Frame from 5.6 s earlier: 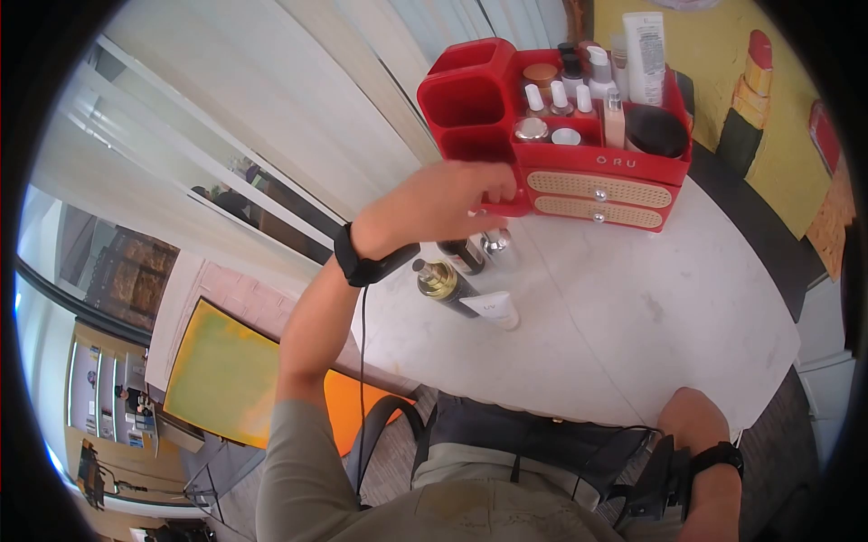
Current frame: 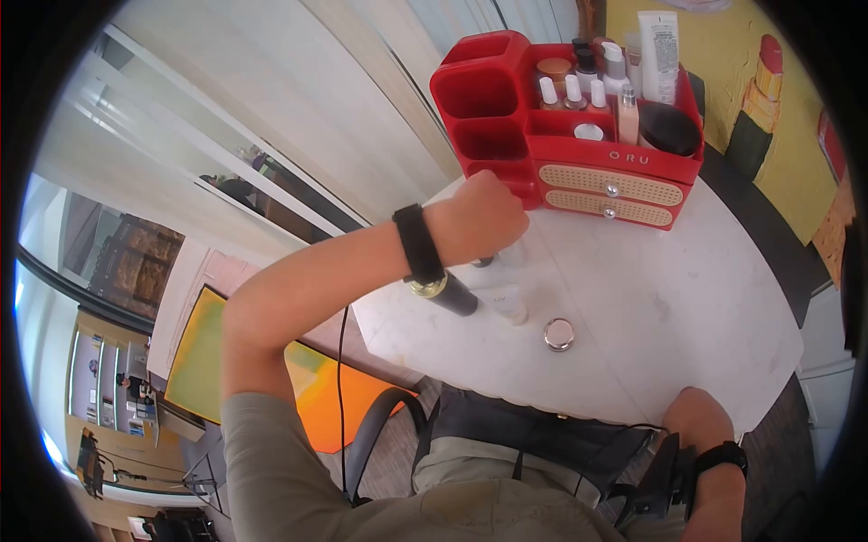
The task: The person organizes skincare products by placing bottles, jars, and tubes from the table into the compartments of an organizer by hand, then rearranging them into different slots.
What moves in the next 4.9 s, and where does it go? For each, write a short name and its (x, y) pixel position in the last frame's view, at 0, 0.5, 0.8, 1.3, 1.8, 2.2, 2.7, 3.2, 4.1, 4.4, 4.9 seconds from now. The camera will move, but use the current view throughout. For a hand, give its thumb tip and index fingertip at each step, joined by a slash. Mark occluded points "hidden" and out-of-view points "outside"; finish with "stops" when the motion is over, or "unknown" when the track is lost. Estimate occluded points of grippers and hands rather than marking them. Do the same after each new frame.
shiny silver bottle: hidden (567, 198) (529, 212) (498, 217) (508, 209) (513, 205) (509, 209) (516, 211) (523, 203) stops

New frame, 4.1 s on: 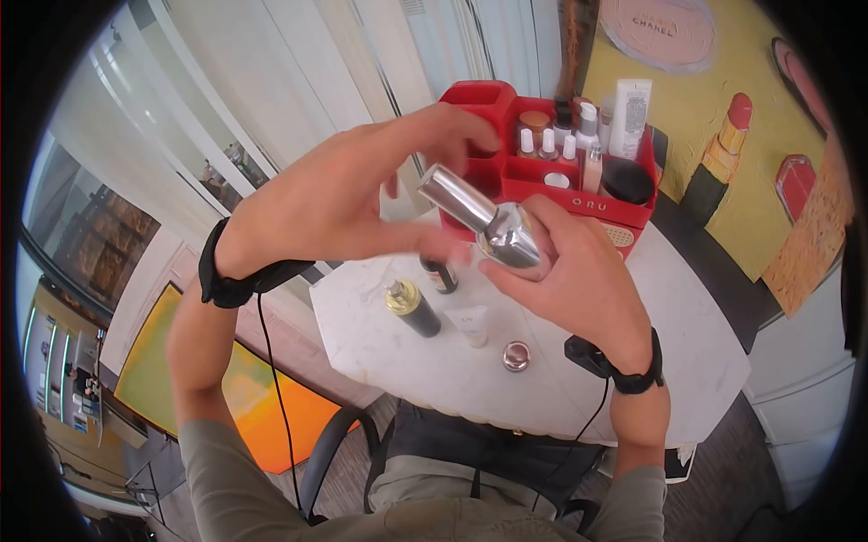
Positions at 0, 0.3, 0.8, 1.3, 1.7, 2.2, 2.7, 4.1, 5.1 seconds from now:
shiny silver bottle: (506, 233) (511, 230) (510, 231) (491, 244) (466, 262) (484, 234) (474, 266) (502, 236) (475, 281)
left hand: (445, 219)/(467, 172) (469, 217)/(482, 172) (451, 239)/(473, 192) (428, 188)/(425, 191) (458, 155)/(436, 151) (408, 158)/(414, 158) (430, 134)/(410, 166) (435, 229)/(460, 196) (458, 276)/(469, 262)
right hand: (489, 270)/(520, 227) (492, 267)/(526, 226) (494, 266)/(523, 229) (500, 268)/(510, 230) (447, 323)/(462, 266) (470, 266)/(502, 216) (460, 327)/(463, 295) (500, 277)/(515, 226) outside

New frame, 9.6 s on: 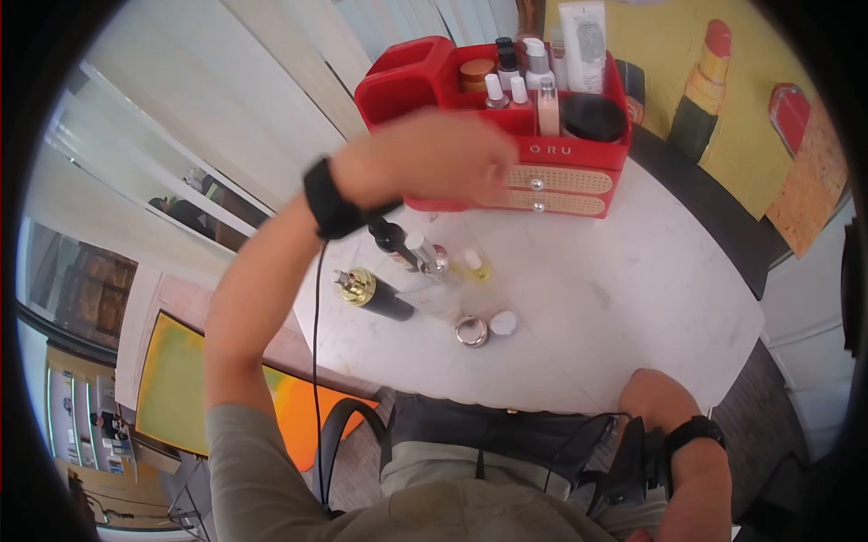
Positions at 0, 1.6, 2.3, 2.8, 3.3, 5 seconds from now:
clear nail polish with white cap: (495, 92) (499, 272) stops
coral nail polish with white cap: (519, 93) (519, 93) (520, 94) (525, 178) (524, 272) (521, 271)

